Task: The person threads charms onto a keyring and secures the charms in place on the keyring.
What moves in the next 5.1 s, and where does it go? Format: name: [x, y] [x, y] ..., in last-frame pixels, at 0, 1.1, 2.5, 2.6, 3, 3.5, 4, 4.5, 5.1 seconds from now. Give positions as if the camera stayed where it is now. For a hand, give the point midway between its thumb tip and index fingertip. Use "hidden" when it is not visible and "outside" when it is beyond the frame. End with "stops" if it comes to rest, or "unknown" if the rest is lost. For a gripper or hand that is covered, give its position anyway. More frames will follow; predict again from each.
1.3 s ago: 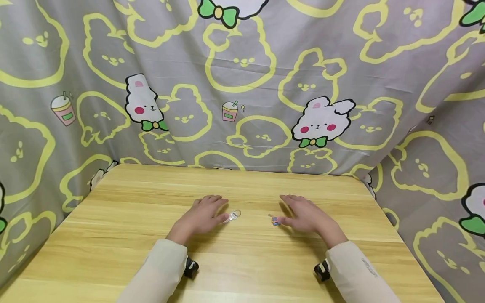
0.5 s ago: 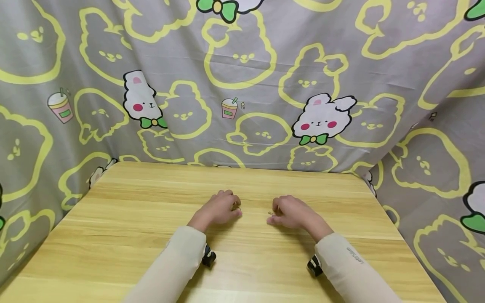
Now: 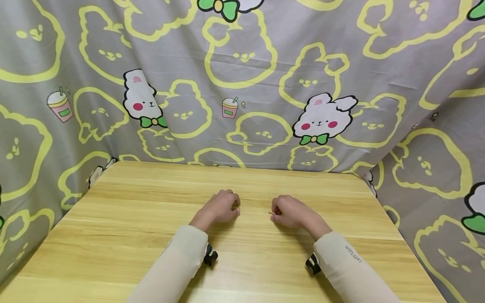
keyring with white charm: hidden [234, 219] [246, 205] [247, 205] [249, 206] [251, 210] [251, 208] [249, 210] [247, 211]
left hand: [239, 211] [237, 215] [248, 202] stops
right hand: [274, 218] [277, 211] [260, 200] [259, 200] [256, 201] [255, 203] [256, 202] [256, 205] [254, 206]

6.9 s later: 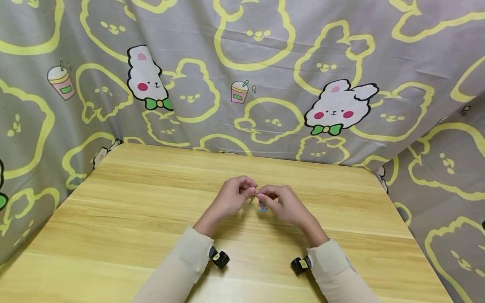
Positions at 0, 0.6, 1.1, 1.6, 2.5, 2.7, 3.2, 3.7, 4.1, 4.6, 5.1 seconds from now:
right hand: [258, 199] [258, 200] [258, 200] [260, 197] [261, 191] stops

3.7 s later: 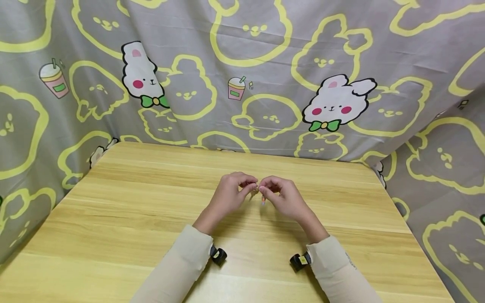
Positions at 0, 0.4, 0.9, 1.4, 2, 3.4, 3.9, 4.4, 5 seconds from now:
keyring with white charm: [253, 193] [252, 194] [256, 194] [255, 193] [254, 195] [253, 196] [252, 195] [251, 194] [252, 210]
small blue charm with clasp: [264, 199] [264, 200] [264, 200] [263, 200] [264, 201] [265, 201] [264, 201] [263, 204] [260, 212]
left hand: [258, 184] [257, 184] [258, 184] [258, 188] [255, 187] [257, 187] [254, 186] [252, 188] [253, 200]
right hand: [259, 190] [260, 189] [259, 190] [259, 190] [259, 191] [260, 191] [259, 191] [259, 195] [261, 206]

